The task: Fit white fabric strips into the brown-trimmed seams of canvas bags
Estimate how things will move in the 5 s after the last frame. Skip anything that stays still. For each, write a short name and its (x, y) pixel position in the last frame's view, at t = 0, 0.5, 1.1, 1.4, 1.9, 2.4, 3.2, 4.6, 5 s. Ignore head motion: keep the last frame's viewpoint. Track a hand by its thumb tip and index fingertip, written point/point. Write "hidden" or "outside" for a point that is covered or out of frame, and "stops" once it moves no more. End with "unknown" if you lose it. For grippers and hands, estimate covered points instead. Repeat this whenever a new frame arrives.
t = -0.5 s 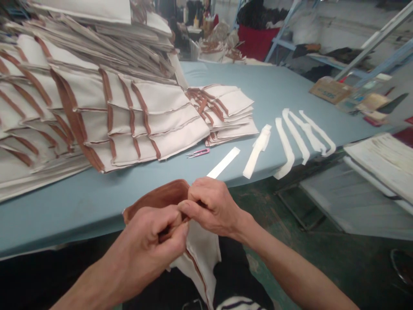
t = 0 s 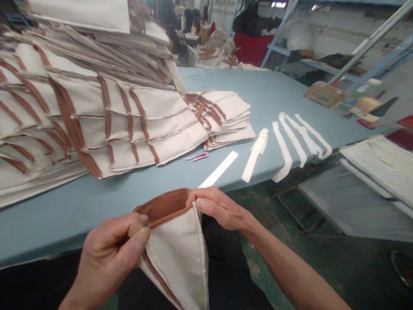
cream canvas bag with brown trim: (176, 245) (177, 251) (169, 260) (166, 262) (168, 263) (173, 265) (178, 264) (173, 247) (169, 226)
left hand: (148, 224)/(123, 258) (160, 225)/(160, 227) (171, 224)/(160, 243) (173, 227)/(160, 242) (174, 228)/(163, 241) (178, 227)/(162, 247) (175, 219)/(166, 241) (157, 194)/(154, 222) (161, 201)/(164, 214)
right hand: (190, 205)/(193, 216) (178, 226)/(196, 221) (171, 238)/(182, 231) (168, 242)/(181, 233) (170, 243)/(183, 236) (181, 231)/(188, 233) (178, 215)/(189, 223) (182, 187)/(181, 188) (166, 202)/(180, 217)

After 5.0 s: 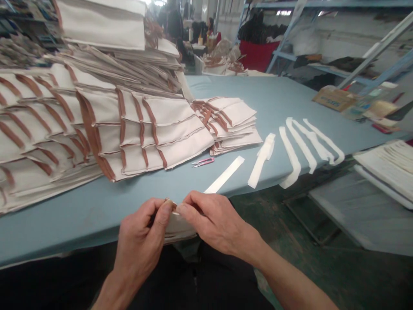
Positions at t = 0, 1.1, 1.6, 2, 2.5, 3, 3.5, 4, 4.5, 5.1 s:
cream canvas bag with brown trim: (177, 228) (180, 262) (187, 239) (191, 233) (192, 234) (190, 236) (191, 241) (189, 243) (189, 245) (190, 249)
right hand: (175, 205)/(188, 220) (188, 251)/(183, 250) (202, 236)/(194, 233) (205, 230)/(198, 228) (191, 227)/(193, 229) (189, 224)/(193, 232) (189, 227)/(195, 235) (189, 236)/(198, 243) (188, 238)/(195, 243) (186, 245)/(198, 245)

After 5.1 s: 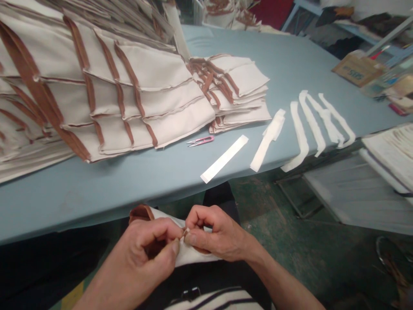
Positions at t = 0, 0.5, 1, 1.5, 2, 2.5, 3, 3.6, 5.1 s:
cream canvas bag with brown trim: (183, 244) (183, 245) (182, 235) (180, 234) (177, 237) (174, 251) (177, 239) (180, 236) (198, 218)
left hand: (175, 240)/(178, 260) (179, 242)/(175, 266) (180, 237)/(186, 252) (181, 229)/(184, 246) (180, 230)/(173, 250) (165, 216)/(169, 241) (181, 232)/(171, 258) (182, 216)/(180, 239) (202, 187)/(203, 175)
right hand: (178, 243)/(192, 239) (179, 242)/(193, 241) (186, 232)/(195, 229) (181, 234)/(189, 236) (177, 243)/(187, 243) (172, 241)/(184, 244) (181, 242)/(188, 242) (187, 234)/(199, 244) (213, 172)/(215, 169)

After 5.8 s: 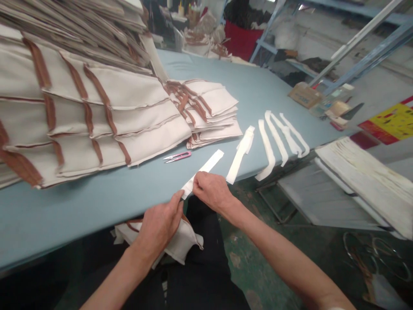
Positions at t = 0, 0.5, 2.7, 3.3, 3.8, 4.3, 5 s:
cream canvas bag with brown trim: (176, 241) (176, 241) (176, 241) (176, 241) (176, 241) (176, 241) (171, 259)
white fabric strip: (204, 171) (210, 167) (231, 129) (229, 126) (151, 165) (171, 218) (170, 229)
left hand: (179, 205)/(181, 193) (181, 204)/(182, 194) (180, 203)/(181, 196) (180, 198)/(177, 182) (179, 209)/(176, 219) (179, 214)/(182, 198) (162, 221)/(171, 209)
right hand: (197, 182)/(197, 183) (218, 171)/(217, 173) (246, 101)/(242, 104) (235, 99)/(232, 106) (124, 100)/(153, 145) (199, 191)/(200, 209) (195, 204)/(194, 220)

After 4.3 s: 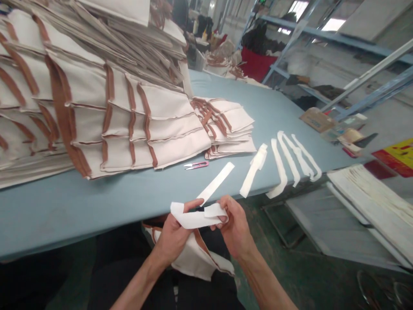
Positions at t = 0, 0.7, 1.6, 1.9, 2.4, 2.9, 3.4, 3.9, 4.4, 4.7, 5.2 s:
cream canvas bag with brown trim: (192, 254) (185, 262) (183, 265) (185, 265) (185, 270) (184, 273) (184, 270) (171, 277) (166, 284) (167, 276) (161, 278)
white fabric strip: (196, 220) (196, 229) (197, 231) (194, 235) (187, 236) (190, 243) (205, 235) (190, 249) (184, 258) (205, 245) (190, 283)
left hand: (202, 217)/(203, 203) (189, 221)/(193, 212) (183, 227)/(194, 221) (190, 228)/(199, 222) (193, 237)/(201, 239) (192, 244)/(196, 251) (196, 230)/(199, 238) (184, 248)/(177, 241) (173, 263)/(169, 285) (173, 245)/(170, 266) (175, 237)/(168, 263)
right hand: (227, 198)/(223, 215) (220, 209)/(215, 225) (228, 206)/(226, 220) (196, 220)/(200, 228) (188, 231)/(191, 231) (191, 238)/(186, 238) (201, 229)/(194, 227) (185, 240)/(183, 249) (181, 250)/(179, 261) (203, 242)/(205, 248) (177, 263)/(184, 273)

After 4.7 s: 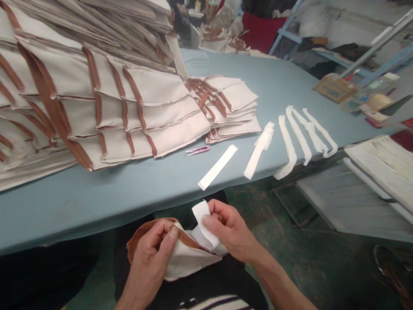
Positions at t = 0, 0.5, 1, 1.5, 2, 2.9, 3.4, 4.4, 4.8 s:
cream canvas bag with brown trim: (177, 252) (170, 253) (168, 253) (181, 260) (181, 256) (178, 250) (176, 256) stops
white fabric strip: (205, 224) (193, 258) (188, 260) (197, 243) (197, 232) (192, 231) (180, 246) stops
left hand: (176, 225)/(176, 244) (176, 218)/(172, 242) (154, 210)/(175, 240) (188, 230)/(188, 218) (193, 223)/(187, 232) (162, 213)/(170, 229) (153, 217)/(171, 245) (184, 242)/(171, 254) (183, 241)/(170, 256)
right hand: (202, 221)/(206, 227) (179, 241)/(187, 249) (182, 247)/(188, 254) (187, 227)/(193, 245) (191, 208)/(192, 238) (193, 228)/(199, 245) (183, 244)/(190, 259) stops

